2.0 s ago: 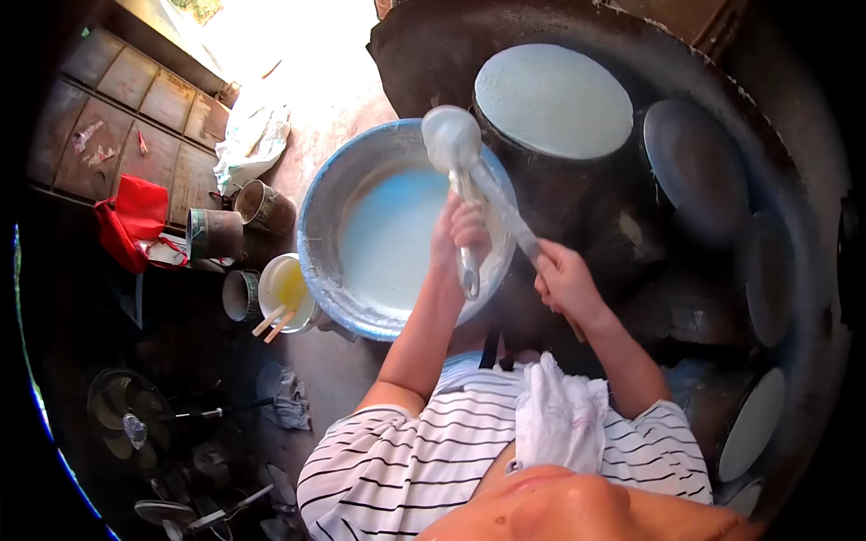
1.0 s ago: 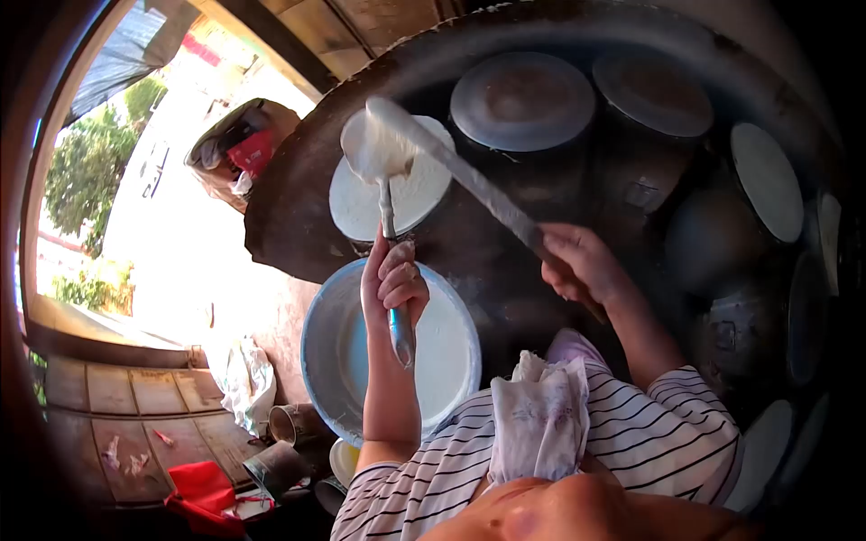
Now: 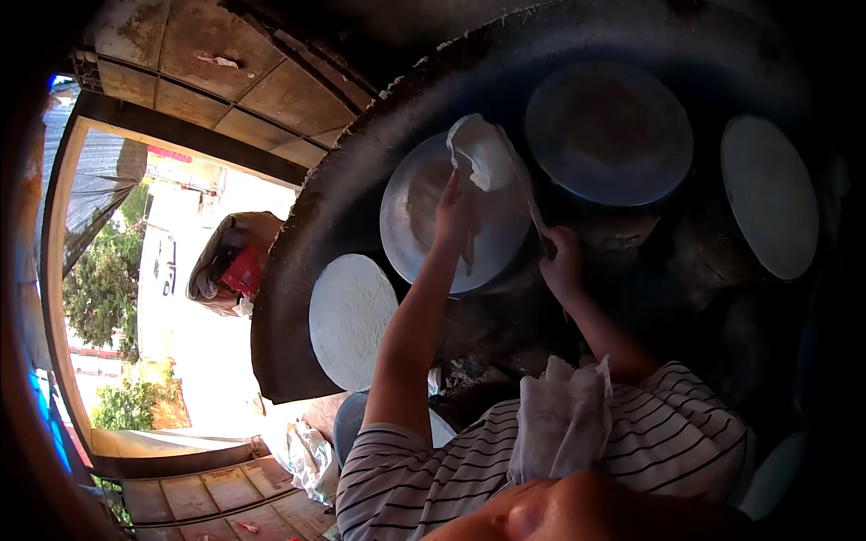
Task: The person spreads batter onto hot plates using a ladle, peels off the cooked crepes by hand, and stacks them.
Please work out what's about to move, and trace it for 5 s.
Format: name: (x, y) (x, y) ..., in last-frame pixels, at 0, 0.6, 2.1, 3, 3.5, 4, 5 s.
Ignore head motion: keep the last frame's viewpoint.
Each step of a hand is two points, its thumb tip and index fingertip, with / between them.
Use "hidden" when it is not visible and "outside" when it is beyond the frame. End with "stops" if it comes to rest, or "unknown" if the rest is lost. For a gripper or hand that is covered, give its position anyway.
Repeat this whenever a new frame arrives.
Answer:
metal ladle: (457, 173) (404, 199) (424, 243) (406, 306) (422, 275) (355, 395) (416, 314)
long spatula with wooden handle: (529, 196) (505, 172) (439, 197) (474, 194) (501, 220) (449, 311) (537, 248)
left hand: (471, 190)/(457, 170) (414, 212)/(407, 198) (431, 266)/(447, 282) (416, 318)/(426, 339) (424, 288)/(432, 311) (360, 409)/(374, 431) (427, 335)/(436, 362)
right hand: (548, 254)/(544, 229) (539, 216)/(529, 202) (482, 188)/(469, 190) (525, 149)/(507, 155) (568, 202)/(553, 204) (459, 338)/(462, 325) (574, 279)/(567, 268)

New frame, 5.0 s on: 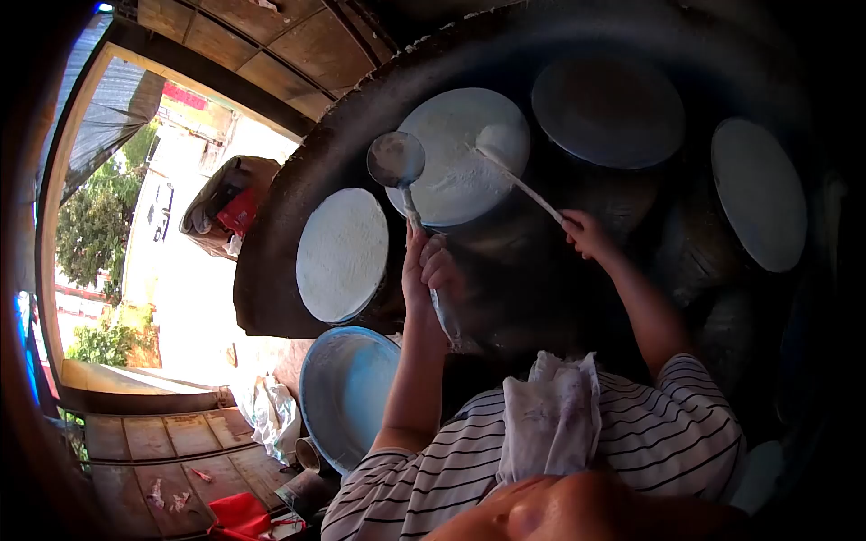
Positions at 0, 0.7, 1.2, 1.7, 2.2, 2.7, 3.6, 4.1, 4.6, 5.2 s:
metal ladle: (409, 206) (451, 177) (477, 213) (468, 97) (670, 95) (623, 60) (570, 72) (591, 97) (607, 133) (578, 145)
long spatula with wooden handle: (528, 191) (533, 165) (472, 196) (540, 242) (687, 150) (687, 111) (634, 81) (622, 74) (606, 87) (635, 102)
left hand: (415, 229)/(419, 256) (450, 180)/(446, 198) (480, 207)/(479, 229) (473, 116)/(474, 141) (661, 96)/(657, 105) (626, 77)/(624, 67) (574, 106)/(567, 82) (603, 142)/(588, 118) (622, 188)/(605, 158) (597, 189)/(578, 162)
right hand: (559, 223)/(554, 215) (566, 183)/(559, 175) (525, 234)/(519, 220) (585, 268)/(577, 253) (680, 189)/(686, 175) (690, 155)/(691, 139) (659, 117)/(652, 106) (657, 100)/(646, 93) (651, 104)/(639, 96) (681, 115)/(664, 106)

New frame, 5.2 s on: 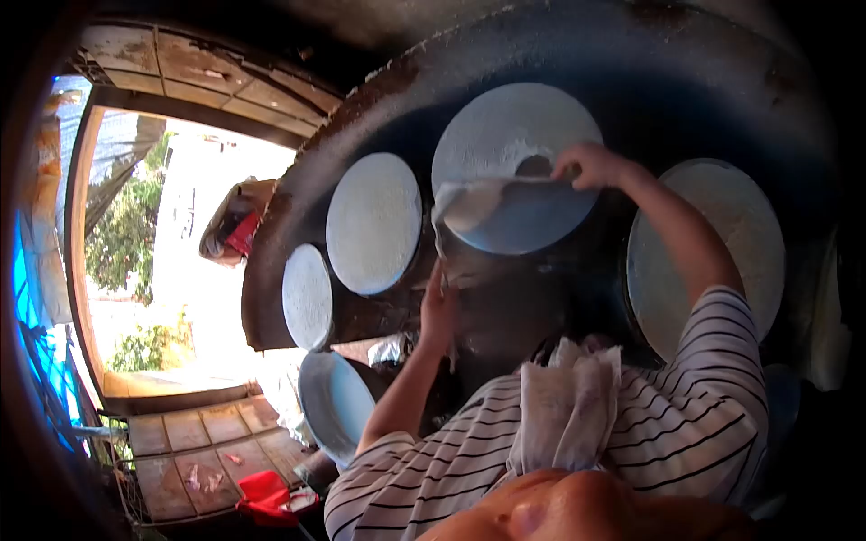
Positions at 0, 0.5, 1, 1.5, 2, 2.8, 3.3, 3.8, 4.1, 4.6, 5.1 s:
metal ladle: (440, 243) (426, 249) (298, 276) (320, 273) (436, 217) (483, 172) (447, 228) outside outside (735, 513) (776, 451)
long spatula with wooden handle: (514, 180) (553, 246) (461, 269) (512, 273) (574, 231) (572, 214) (571, 191) (677, 449) (682, 530) (696, 525) (734, 505)
left hand: (453, 290)/(438, 262) (430, 311)/(423, 272) (327, 323)/(310, 285) (342, 322)/(331, 286) (446, 280)/(439, 235) (481, 174)/(475, 189) (435, 234)/(429, 251) outside (693, 537)/(681, 537) (728, 514)/(732, 513) (760, 453)/(776, 445)
right hand: (583, 185)/(560, 174) (595, 301)/(592, 290) (454, 294)/(465, 283) (512, 314)/(523, 297) (588, 273)/(590, 257) (590, 258)/(592, 247) (578, 234)/(584, 216) (604, 496)/(620, 489) (645, 526)/(658, 524) (660, 518)/(672, 521) (691, 512)/(706, 509)

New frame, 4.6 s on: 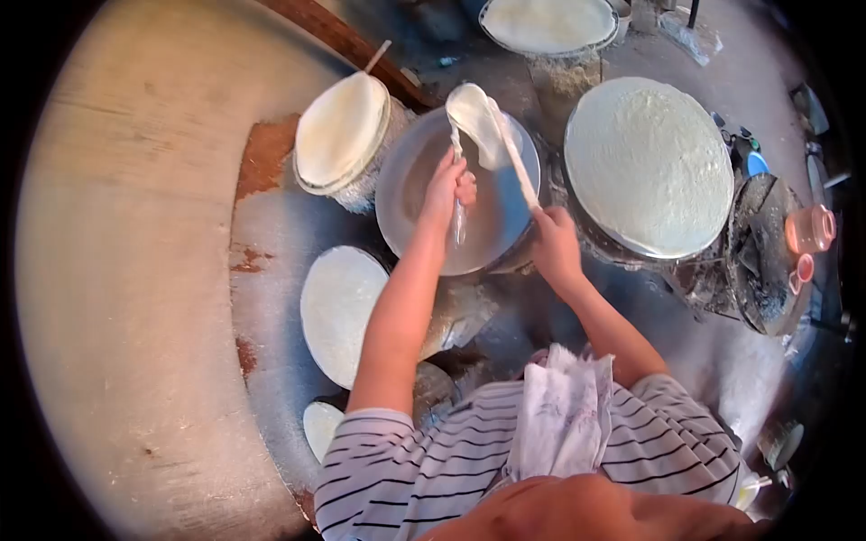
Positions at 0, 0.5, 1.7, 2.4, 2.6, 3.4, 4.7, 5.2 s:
metal ladle: (456, 142) (404, 158) (414, 234) (463, 252) (479, 277) (435, 279) (361, 348) (422, 227)
long spatula with wooden handle: (518, 165) (463, 147) (434, 152) (423, 151) (446, 201) (505, 181) (533, 242) (540, 175)
left hand: (463, 153)/(462, 144) (414, 180)/(403, 160) (448, 266)/(423, 252) (494, 297)/(469, 278) (508, 319)/(484, 296) (474, 306)/(445, 296) (400, 402)/(370, 374) (468, 271)/(431, 249)
right hand: (542, 229)/(536, 207) (507, 197)/(493, 179) (488, 151)/(474, 151) (479, 148)/(466, 149) (501, 162)/(487, 166) (568, 168)/(551, 168) (567, 277)/(560, 265) (573, 188)/(566, 186)

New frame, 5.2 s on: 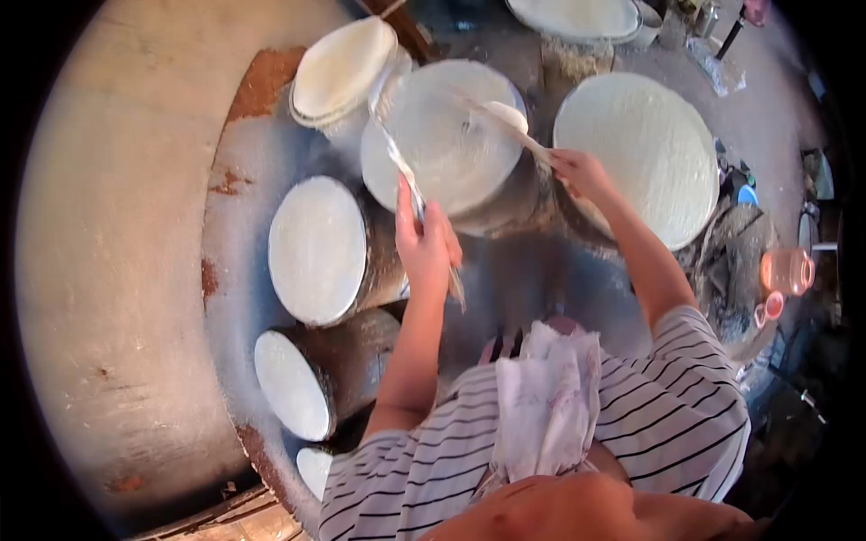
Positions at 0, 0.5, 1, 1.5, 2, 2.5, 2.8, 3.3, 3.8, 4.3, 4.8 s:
metal ladle: (399, 160) (468, 132) (419, 139) (465, 158) (409, 538) (507, 519) (510, 525) (510, 525) (510, 525) (510, 525) hidden
long spatula with wooden handle: (525, 139) (494, 119) (508, 140) (491, 283) (470, 392) (417, 535) outside (376, 529) (335, 529) (281, 490) (675, 176)
thin round crepe: hidden hidden hidden hidden outside outside outside outside outside (363, 527) (546, 365)
left hand: (434, 205)/(403, 179) (476, 145)/(459, 131) (420, 143)/(419, 163) (470, 173)/(473, 184) outside (494, 539)/(495, 533) outside outside outside outside (453, 444)/(425, 422)
right hand: (555, 158)/(549, 156) (524, 141)/(514, 129) (567, 164)/(553, 155) (551, 151)/(534, 145) (525, 347)/(505, 349) (436, 519)/(432, 514) (403, 525)/(395, 527) (396, 520)/(386, 517) (368, 522)/(365, 520) (323, 505)/(312, 498) (665, 316)/(682, 306)

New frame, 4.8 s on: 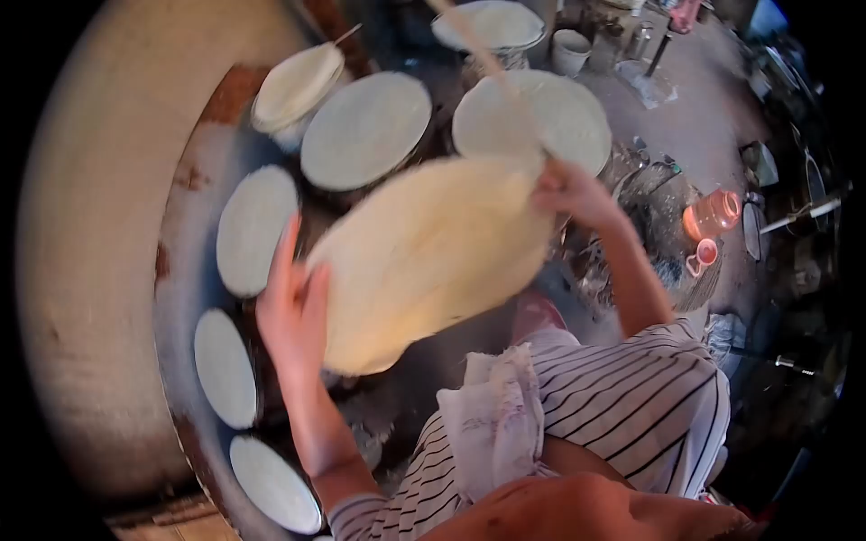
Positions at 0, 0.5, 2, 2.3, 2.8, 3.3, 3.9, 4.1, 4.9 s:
metal ladle: hidden hidden hidden hidden hidden (447, 537) (499, 531) (490, 533) outside
long spatula with wooden handle: (498, 78) (565, 51) outside outside (454, 165) (328, 456) outside outside outside
thin round crepe: (426, 257) (531, 140) outside (484, 20) hidden hidden hidden hidden hidden
left hand: (318, 275)/(290, 221) (478, 90)/(473, 92) outside (431, 39)/(432, 30) (364, 269)/(352, 267) outside outside outside outside
right hand: (534, 200)/(550, 191) (591, 97)/(598, 96) outside (533, 34)/(529, 30) (429, 103)/(421, 105) (367, 413)/(368, 418) outside outside outside

